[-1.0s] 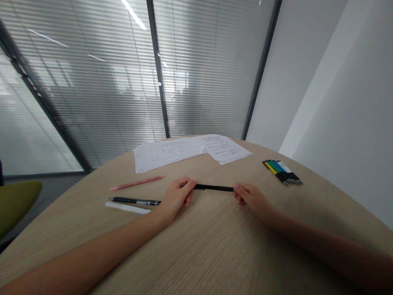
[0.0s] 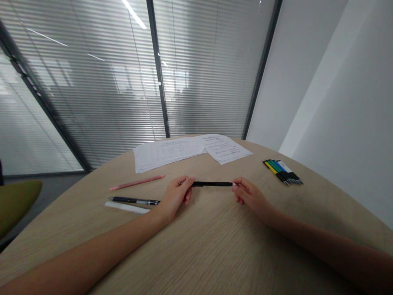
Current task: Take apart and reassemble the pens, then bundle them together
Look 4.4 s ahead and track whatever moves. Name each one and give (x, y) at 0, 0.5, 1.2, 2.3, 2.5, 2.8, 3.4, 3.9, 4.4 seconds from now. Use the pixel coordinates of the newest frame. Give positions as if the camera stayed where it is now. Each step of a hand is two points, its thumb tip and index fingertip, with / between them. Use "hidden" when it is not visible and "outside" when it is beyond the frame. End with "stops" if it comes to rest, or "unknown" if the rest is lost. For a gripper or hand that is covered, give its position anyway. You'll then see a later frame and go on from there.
black pen barrel: (210, 184) (209, 182) (206, 178) (201, 174) (202, 175) (203, 176) (210, 185) stops
small metal pen tip cone: (235, 184) (233, 180) (236, 176) (218, 178) (211, 181) stops
thin ink refill: hidden hidden (229, 175) hidden hidden hidden hidden hidden (234, 186)
left hand: (195, 177)/(190, 191) (194, 176)/(189, 190) (190, 174)/(188, 187) (185, 173)/(185, 186) (185, 173)/(185, 185) (186, 174)/(187, 187) (193, 177)/(190, 190) stops
right hand: (232, 187)/(230, 188) (236, 183)/(231, 183) (240, 180)/(234, 181) (222, 177)/(221, 177) (216, 180)/(215, 181) (223, 181)/(220, 177) (237, 187)/(231, 186) (238, 188)/(235, 186) (239, 191)/(238, 188)

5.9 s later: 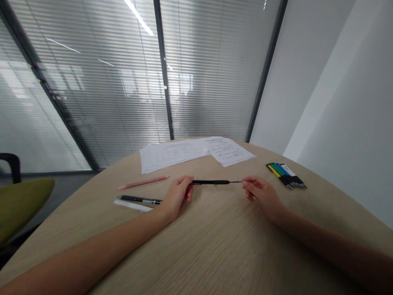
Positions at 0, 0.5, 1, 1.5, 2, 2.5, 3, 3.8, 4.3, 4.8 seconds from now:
small metal pen spring: hidden hidden hidden hidden (244, 177) (236, 184) (228, 184) stops
thin ink refill: (236, 182) (236, 180) (237, 180) (237, 180) (233, 178) (232, 173) (232, 175) (231, 180) (234, 183) (243, 182)
right hand: (243, 183)/(243, 184) (247, 181)/(247, 184) (247, 181)/(247, 187) (247, 180)/(247, 188) (248, 180)/(249, 185) (242, 183)/(241, 188) (231, 186)/(232, 190) (235, 184)/(230, 183) (244, 186)/(237, 183) (254, 187)/(258, 194)

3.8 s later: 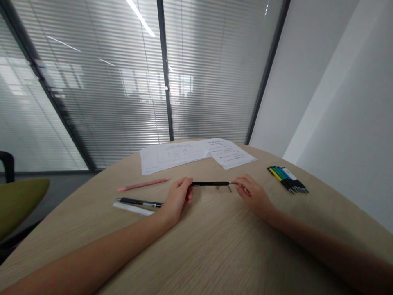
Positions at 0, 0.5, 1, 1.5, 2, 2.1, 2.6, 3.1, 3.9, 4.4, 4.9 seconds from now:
black pen barrel: (209, 184) (209, 184) (207, 182) (212, 187) (217, 193) (217, 195) (214, 200) (212, 199) (209, 199) (209, 199) (207, 195)
thin ink refill: (233, 184) (236, 186) (246, 186) (246, 187) (247, 187) stops
small translucent white pen tube: hidden hidden hidden hidden hidden hidden hidden hidden (237, 219) (237, 221) (239, 234)
left hand: (193, 178)/(192, 191) (193, 178)/(192, 190) (192, 177)/(192, 189) (196, 179)/(194, 193) (202, 183)/(197, 197) (203, 185)/(197, 198) (206, 187)/(203, 196) (205, 185)/(204, 192) (201, 181)/(202, 189) (201, 180)/(201, 189) (196, 176)/(198, 183)
right hand: (237, 187)/(232, 186) (247, 189)/(239, 186) (256, 191)/(260, 197) (251, 196)/(259, 204) (252, 198)/(250, 202) (253, 198)/(250, 202) (252, 199)/(252, 204) (252, 199)/(252, 205) (254, 201)/(250, 204) (246, 220)/(239, 221) (246, 230)/(243, 234)

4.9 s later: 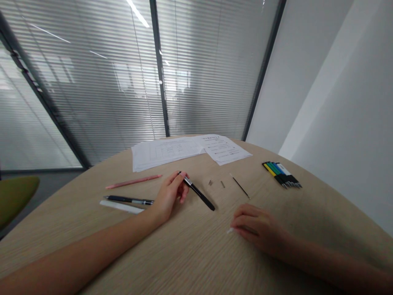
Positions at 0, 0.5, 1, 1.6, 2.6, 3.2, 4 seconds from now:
black pen barrel: (198, 192) (198, 192) (201, 193) (210, 198) (210, 189) (210, 189) (214, 195)
small translucent white pen tube: (230, 230) (230, 239) (231, 237) (231, 237) (231, 237) (231, 237) (239, 206)
short black pen grip section: hidden hidden hidden (226, 210) (247, 181) stops
left hand: (187, 173)/(189, 180) (187, 173)/(190, 180) (191, 176)/(192, 184) (196, 182)/(198, 189) (194, 178)/(195, 184) (193, 179)/(195, 184) (197, 181)/(199, 188)
right hand: (237, 226)/(234, 230) (237, 235)/(234, 240) (240, 232)/(229, 224) (240, 225)/(231, 224) (251, 187)/(249, 183) (239, 235)/(229, 234) (244, 209)/(243, 213)

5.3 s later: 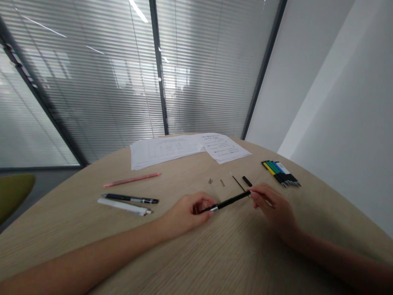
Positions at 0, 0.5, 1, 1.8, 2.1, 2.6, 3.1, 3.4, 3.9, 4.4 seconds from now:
black pen barrel: (225, 203) (224, 204) (215, 182) (215, 190) (221, 194) (226, 205) (224, 201) (225, 201) (227, 202) (227, 204)
short black pen grip section: (247, 181) (247, 181) (247, 181) (251, 176) (248, 189) (248, 190) stops
left hand: (213, 214)/(214, 209) (213, 214)/(218, 214) (211, 202)/(216, 202) (211, 206)/(212, 203) (207, 207)/(208, 203) (209, 215)/(212, 210) (207, 212)/(210, 208) (207, 213)/(210, 208) (208, 214)/(210, 210) (211, 218)/(212, 213)
right hand: (254, 194)/(248, 195) (257, 197)/(246, 192) (250, 187)/(244, 182) (257, 180)/(254, 178) (258, 192)/(252, 187) (260, 193)/(252, 190) stops

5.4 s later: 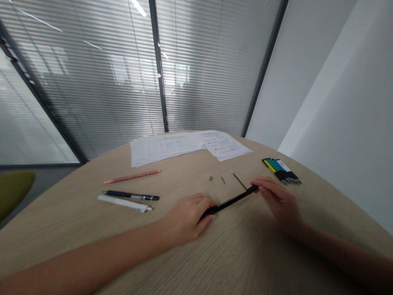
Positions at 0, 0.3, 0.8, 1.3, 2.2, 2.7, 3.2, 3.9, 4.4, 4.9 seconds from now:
black pen barrel: (229, 202) (229, 202) (230, 201) (229, 203) (230, 205) (229, 214) (225, 199) (218, 189) (219, 191) (224, 201)
thin ink refill: (240, 182) (240, 182) (240, 182) (240, 182) (240, 182) (240, 182) (240, 182) (247, 184) (253, 182) (255, 177)
short black pen grip section: (252, 189) (253, 190) (253, 190) (253, 190) (250, 196) (243, 210) (243, 190) (233, 178) (234, 180) (244, 191)
left hand: (212, 217)/(213, 213) (211, 215)/(212, 210) (211, 214)/(213, 209) (212, 215)/(213, 210) (212, 216)/(214, 212) (213, 222)/(217, 218) (210, 210)/(213, 205) (207, 201)/(208, 200) (208, 202)/(209, 201) (212, 211)/(215, 208)
right hand: (261, 188)/(251, 185) (262, 189)/(251, 186) (260, 189)/(252, 186) (260, 189)/(252, 186) (257, 196)/(251, 193) (249, 207)/(243, 205) (255, 186)/(248, 186) (266, 192)/(263, 196) (266, 193)/(266, 197) (254, 196)/(254, 194)

